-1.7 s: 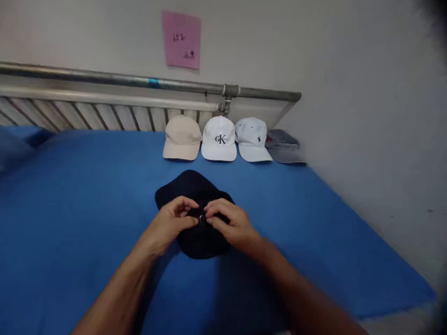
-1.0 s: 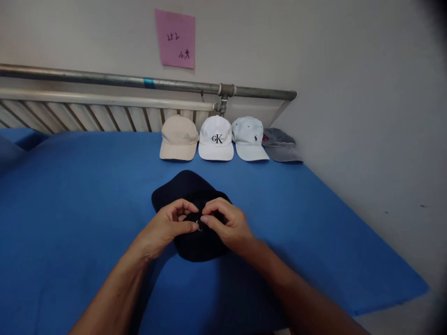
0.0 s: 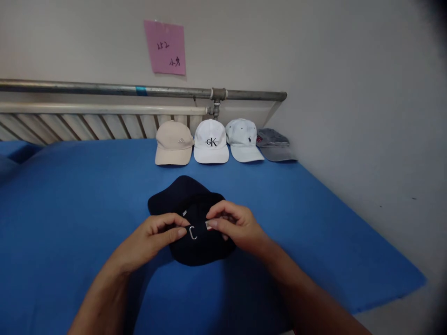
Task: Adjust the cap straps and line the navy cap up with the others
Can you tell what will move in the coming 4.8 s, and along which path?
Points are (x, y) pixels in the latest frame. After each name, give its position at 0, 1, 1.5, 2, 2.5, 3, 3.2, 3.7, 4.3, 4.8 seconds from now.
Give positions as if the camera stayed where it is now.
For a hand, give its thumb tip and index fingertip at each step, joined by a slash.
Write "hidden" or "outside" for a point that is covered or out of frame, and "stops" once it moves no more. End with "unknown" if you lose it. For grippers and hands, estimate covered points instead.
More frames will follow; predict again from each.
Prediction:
navy baseball cap: (192, 219) (192, 232) (148, 263) (159, 265) (160, 262) (194, 213) (194, 209) (203, 205) (207, 205) (217, 201)
left hand: (187, 229)/(191, 232) (156, 247)/(165, 250) (59, 258)/(81, 254) (95, 237)/(114, 245) (94, 269)/(116, 266) (174, 224)/(177, 223) (180, 219)/(183, 219) (186, 218)/(187, 219) (191, 224)/(196, 215) (217, 218)/(215, 219)
right hand: (210, 222)/(208, 219) (227, 200)/(214, 196) (215, 231)/(216, 237) (215, 247)/(193, 235) (197, 251)/(198, 253) (223, 195)/(214, 191) (221, 193)/(214, 192) (228, 191)/(222, 190) (238, 211)/(230, 200) (246, 213)/(243, 220)

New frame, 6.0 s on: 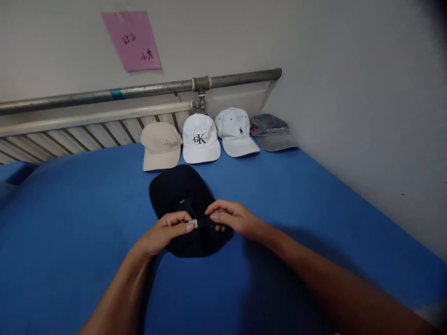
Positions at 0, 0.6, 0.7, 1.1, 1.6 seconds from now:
left hand: (195, 224)/(190, 231) (199, 229)/(187, 237) (198, 229)/(187, 237) (193, 232)/(186, 241) (186, 251)/(188, 250)
right hand: (211, 218)/(207, 218) (207, 224)/(215, 235) (208, 225)/(217, 235) (212, 230)/(221, 234) (216, 232)/(220, 233)

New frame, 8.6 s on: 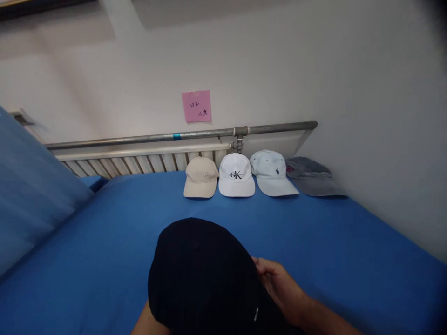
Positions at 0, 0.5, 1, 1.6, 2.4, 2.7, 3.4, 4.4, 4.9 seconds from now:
navy baseball cap: (206, 282) (206, 279) (229, 267) (229, 264) (238, 274) (239, 276) (240, 276) (230, 261) (230, 259)
right hand: (257, 270)/(254, 268) (254, 270)/(249, 265) (259, 253)/(255, 246) (263, 249)/(254, 245) (271, 233)/(254, 238) (269, 229)/(256, 232) (270, 228)/(258, 227) (262, 229)/(262, 233) (260, 241)/(259, 232)

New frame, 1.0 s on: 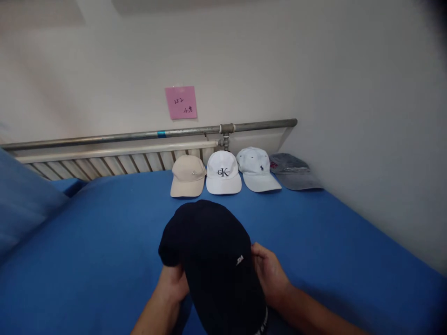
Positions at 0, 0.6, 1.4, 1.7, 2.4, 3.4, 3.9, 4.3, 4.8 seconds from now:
navy baseball cap: (215, 265) (217, 262) (230, 270) (230, 273) (229, 272) (219, 259) (218, 260) (231, 264) (239, 268)
right hand: (244, 248)/(240, 242) (247, 244)/(240, 241) (255, 228)/(240, 234) (254, 224)/(241, 228) (255, 223)/(244, 223) (247, 224)/(247, 228) (245, 236)/(244, 228) (253, 238)/(252, 227) (255, 237)/(256, 229)

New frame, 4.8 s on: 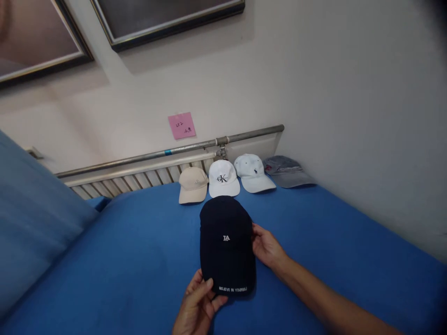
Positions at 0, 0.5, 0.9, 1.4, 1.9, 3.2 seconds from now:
navy baseball cap: (227, 246) (177, 240) (152, 203) (159, 187) (164, 190) (163, 193)
left hand: (214, 276)/(208, 267) (156, 275)/(151, 260) (134, 229)/(133, 222) (151, 206)/(148, 204) (153, 204)/(154, 203) (171, 226)/(171, 222)
right hand: (245, 227)/(245, 220) (238, 230)/(237, 225) (236, 231)/(234, 228) (233, 232)/(232, 231) (232, 235)/(230, 236) (235, 225)/(234, 225)

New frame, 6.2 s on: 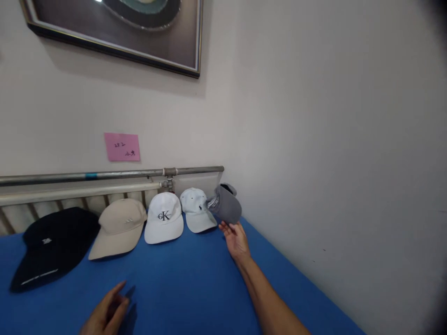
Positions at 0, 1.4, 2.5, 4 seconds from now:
gray baseball cap: (225, 205) (113, 327) (132, 312) (139, 321)
right hand: (228, 223)/(231, 223) (183, 268)/(177, 271) outside outside

